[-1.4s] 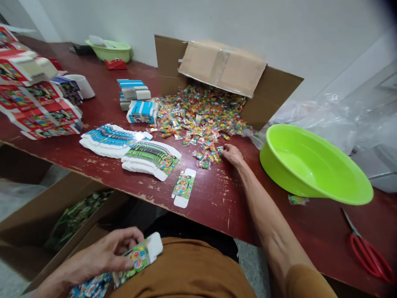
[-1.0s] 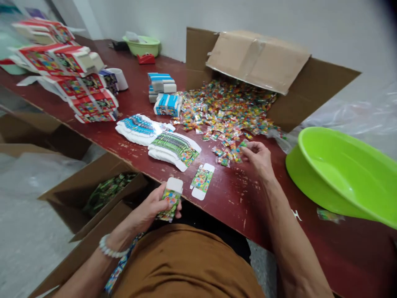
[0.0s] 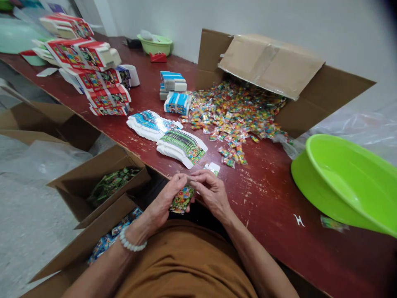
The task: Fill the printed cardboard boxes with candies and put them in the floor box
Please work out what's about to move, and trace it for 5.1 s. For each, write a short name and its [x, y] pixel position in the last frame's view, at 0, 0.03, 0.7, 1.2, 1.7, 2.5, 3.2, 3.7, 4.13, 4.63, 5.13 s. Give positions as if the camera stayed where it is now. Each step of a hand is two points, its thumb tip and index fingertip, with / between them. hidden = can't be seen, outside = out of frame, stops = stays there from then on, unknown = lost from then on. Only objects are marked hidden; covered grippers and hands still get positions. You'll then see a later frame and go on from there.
green printed candy box: [182, 199] [182, 199] [176, 201] [102, 177] hidden hidden hidden hidden hidden hidden hidden
green printed candy box: [210, 172] [210, 172] [210, 172] [205, 180] [197, 202] [177, 195] [177, 192] [185, 186] [184, 196] [178, 198] [177, 196]
left hand: [188, 176]/[192, 183] [186, 174]/[191, 182] [187, 179]/[192, 177] [158, 175]/[152, 172] [199, 203]/[195, 196] [188, 202]/[183, 209] [193, 193]/[189, 193] [186, 186]/[177, 168] [190, 186]/[185, 177] [180, 173]/[191, 185] [180, 177]/[192, 183]
right hand: [190, 185]/[189, 185] [190, 186]/[190, 186] [182, 194]/[180, 192] [208, 175]/[214, 165] [201, 179]/[204, 176] [187, 193]/[186, 189] [185, 184]/[185, 183] [190, 176]/[192, 167] [187, 179]/[189, 176] [184, 181]/[186, 185] [181, 180]/[182, 182]

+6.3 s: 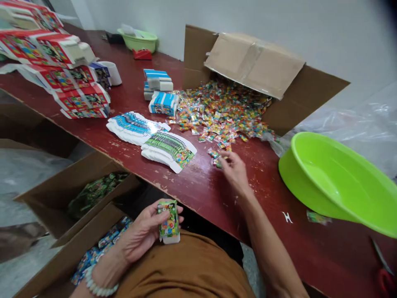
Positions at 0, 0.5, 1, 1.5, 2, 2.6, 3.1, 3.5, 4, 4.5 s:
green printed candy box: [169, 221] [143, 227] [162, 210] [162, 212] [157, 217] [142, 222] [138, 222] [131, 221] [113, 215] [119, 211]
left hand: [175, 212]/[173, 207] [150, 235]/[154, 224] [168, 221]/[174, 201] [166, 197]/[172, 201] [159, 197]/[168, 199] [144, 192]/[155, 193] [136, 195]/[158, 193] [130, 195]/[151, 193] [109, 194]/[119, 192] [78, 200]/[37, 188]
right hand: [219, 158]/[217, 155] [235, 160]/[234, 159] [170, 201]/[168, 203] [170, 197]/[173, 192] [168, 202]/[171, 195] [144, 207]/[145, 208] [135, 206]/[143, 208] [129, 203]/[133, 208] [108, 231]/[108, 200] [118, 225]/[117, 199]

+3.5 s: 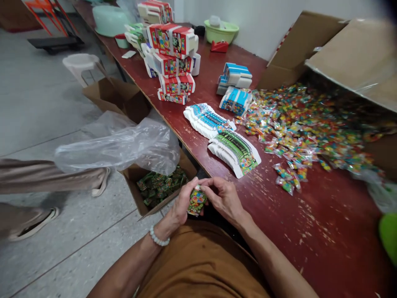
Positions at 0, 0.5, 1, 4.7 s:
green printed candy box: [197, 201] [182, 188] [182, 186] hidden
large clear plastic bag: [133, 149] [133, 149] [133, 149] [166, 184]
left hand: [200, 178]/[211, 182] [183, 170]/[187, 171] [159, 164]/[140, 145] [190, 200]/[189, 200]
right hand: [202, 187]/[201, 192] [177, 200]/[181, 175] [179, 197]/[182, 175] [190, 206]/[183, 195]

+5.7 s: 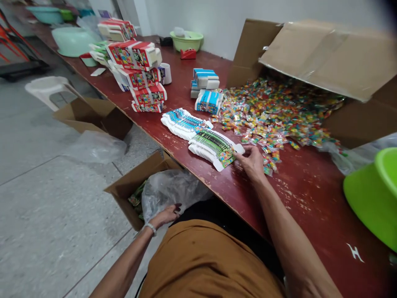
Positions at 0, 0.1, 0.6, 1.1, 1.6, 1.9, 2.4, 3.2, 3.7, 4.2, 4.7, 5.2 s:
green printed candy box: [228, 156] [232, 155] [210, 199] [220, 200] [226, 203] [228, 202] [236, 211] [228, 190] [228, 203] [224, 200] [226, 200] [227, 206]
left hand: [187, 209]/[186, 205] [180, 206]/[179, 202] [220, 199]/[226, 206] [238, 222]/[228, 217] [246, 228]/[235, 221] [252, 221]/[239, 216] [258, 238]/[241, 229] [236, 191]/[216, 169] [235, 191]/[224, 178] [224, 175]/[231, 180] [230, 179]/[228, 174] [232, 181]/[231, 180]
right hand: [234, 151]/[241, 149] [243, 147]/[247, 147] [221, 174]/[221, 169] [221, 195]/[228, 193] [226, 202]/[233, 195] [230, 193]/[235, 199] [245, 209]/[249, 210] [235, 183]/[235, 171] [236, 182]/[234, 181] [232, 181]/[231, 184] [233, 180]/[233, 185] [239, 190]/[239, 195]

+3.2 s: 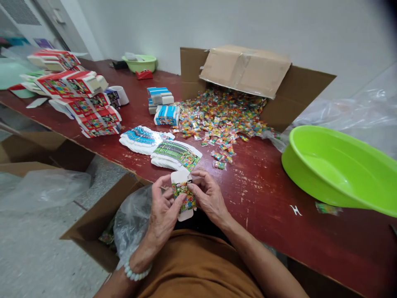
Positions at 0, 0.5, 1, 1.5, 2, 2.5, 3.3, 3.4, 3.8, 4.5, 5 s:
green printed candy box: [184, 195] [185, 207] [182, 205] [184, 204] [187, 210] [193, 214] [174, 211] [179, 210] [178, 208] [175, 213] [172, 213]
small clear candy packet: [219, 165] [219, 165] [219, 165] [219, 165] [219, 165] [219, 165] [190, 185] [184, 190] hidden hidden hidden
left hand: [187, 193]/[172, 178] [188, 193]/[181, 184] [180, 181]/[191, 184] [184, 183]/[189, 180] [187, 185]/[194, 184] [195, 198]/[196, 191] [183, 209]/[183, 197] [187, 209]/[185, 194] [180, 196]/[183, 187] [171, 185]/[184, 181] [179, 192]/[184, 182]
right hand: [189, 186]/[190, 175] [187, 185]/[189, 185] [183, 185]/[186, 188] [185, 184]/[189, 188] [194, 191]/[194, 196] [196, 188]/[193, 188] [193, 179]/[197, 179] [183, 186]/[188, 185] [185, 187]/[183, 188] [178, 197]/[179, 200] [176, 203]/[176, 202]

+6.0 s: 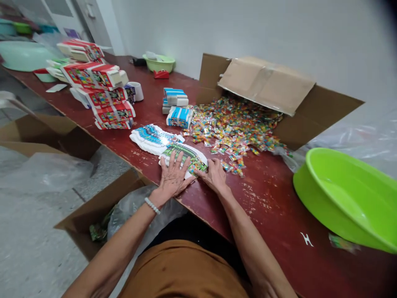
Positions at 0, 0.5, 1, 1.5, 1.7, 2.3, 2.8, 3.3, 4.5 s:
green printed candy box: [197, 167] [203, 191] [200, 209] [196, 202] [195, 207] [194, 210] [194, 197] [197, 203] [195, 211]
left hand: [196, 177]/[192, 159] [205, 195]/[209, 188] [200, 218]/[211, 208] [200, 223]/[198, 222] [206, 220]/[202, 225] [205, 237]/[202, 224] [207, 204]/[204, 198] [201, 199]/[193, 186] [195, 185]/[201, 185]
right hand: [196, 171]/[206, 163] [213, 171]/[214, 171] [203, 194]/[207, 178] [199, 206]/[197, 196] [203, 204]/[204, 203] [195, 221]/[198, 203] [200, 189]/[198, 195] [201, 187]/[200, 187] [200, 196]/[200, 202]

